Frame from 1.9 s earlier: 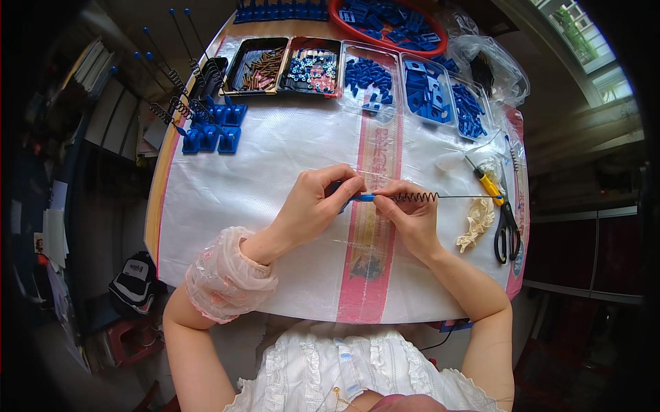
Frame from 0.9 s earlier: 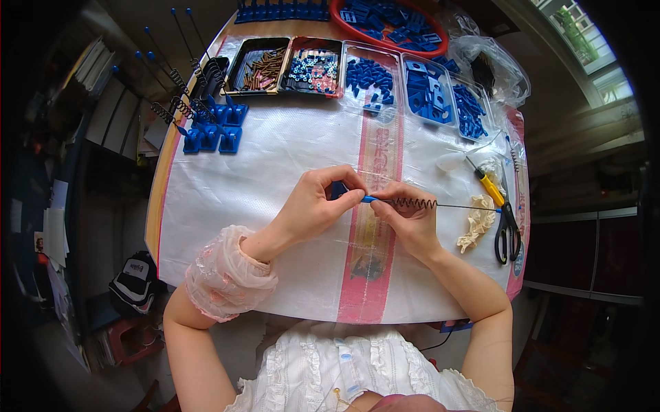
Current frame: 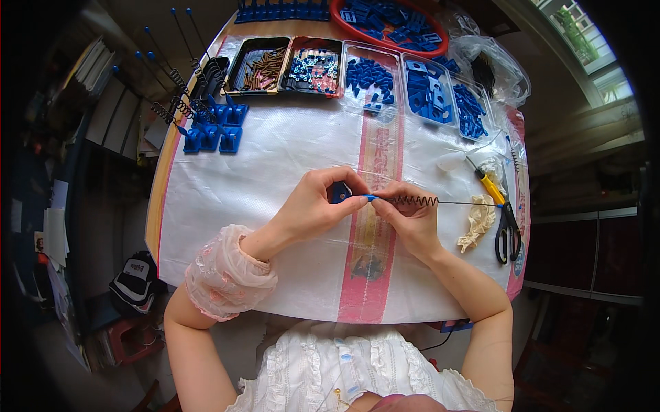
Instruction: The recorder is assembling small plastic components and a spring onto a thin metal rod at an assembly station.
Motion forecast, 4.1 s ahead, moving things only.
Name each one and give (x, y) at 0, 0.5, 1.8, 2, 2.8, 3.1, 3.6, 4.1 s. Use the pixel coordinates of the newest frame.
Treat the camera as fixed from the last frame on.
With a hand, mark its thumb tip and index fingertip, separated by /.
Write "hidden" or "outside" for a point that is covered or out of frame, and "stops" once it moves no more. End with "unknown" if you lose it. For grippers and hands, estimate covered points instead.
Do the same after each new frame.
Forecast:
black spring rod with blue plastic base: (412, 200) (412, 203) (423, 194) (428, 193) (410, 225) (379, 217) (367, 221) (360, 218)
left hand: (364, 203)/(364, 194) (364, 202)/(363, 196) (366, 192)/(356, 157) (361, 178)/(348, 153) (372, 199)/(386, 198) (361, 179)/(371, 177) (368, 191)/(373, 184) (360, 184)/(365, 178)
right hand: (376, 204)/(375, 196) (375, 205)/(374, 197) (387, 193)/(387, 188) (393, 188)/(393, 185) (387, 203)/(395, 197) (386, 204)/(379, 181) (542, 173)/(539, 159) (524, 233)/(526, 226)

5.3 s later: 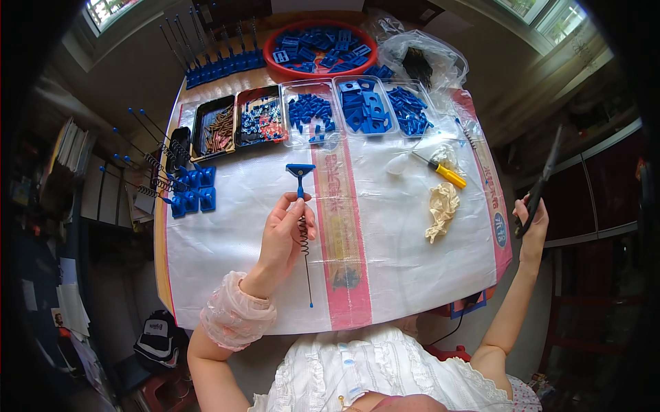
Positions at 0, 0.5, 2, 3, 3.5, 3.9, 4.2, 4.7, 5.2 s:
black spring rod with blue plastic base: (303, 233) (291, 226) (304, 236) stops
black-handled scissors: (537, 191) (391, 197) (366, 206) stops
left hand: (299, 198)/(309, 197) (282, 195)/(291, 190) (303, 206)/(307, 203) (302, 206)/(303, 207) (302, 205)/(300, 209) (301, 205)/(304, 202) stops
right hand: (519, 201)/(523, 200) (405, 212)/(413, 194) (384, 229)/(388, 199) unknown

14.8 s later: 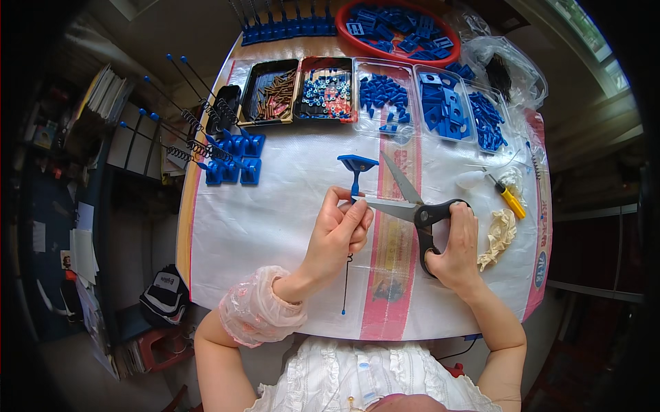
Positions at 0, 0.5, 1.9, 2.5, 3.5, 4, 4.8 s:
left hand: (361, 202)/(359, 202) (362, 203)/(357, 204) (361, 202)/(357, 202) (362, 202)/(358, 200) (340, 187)/(355, 192) (351, 190)/(362, 188) (355, 198)/(360, 194)

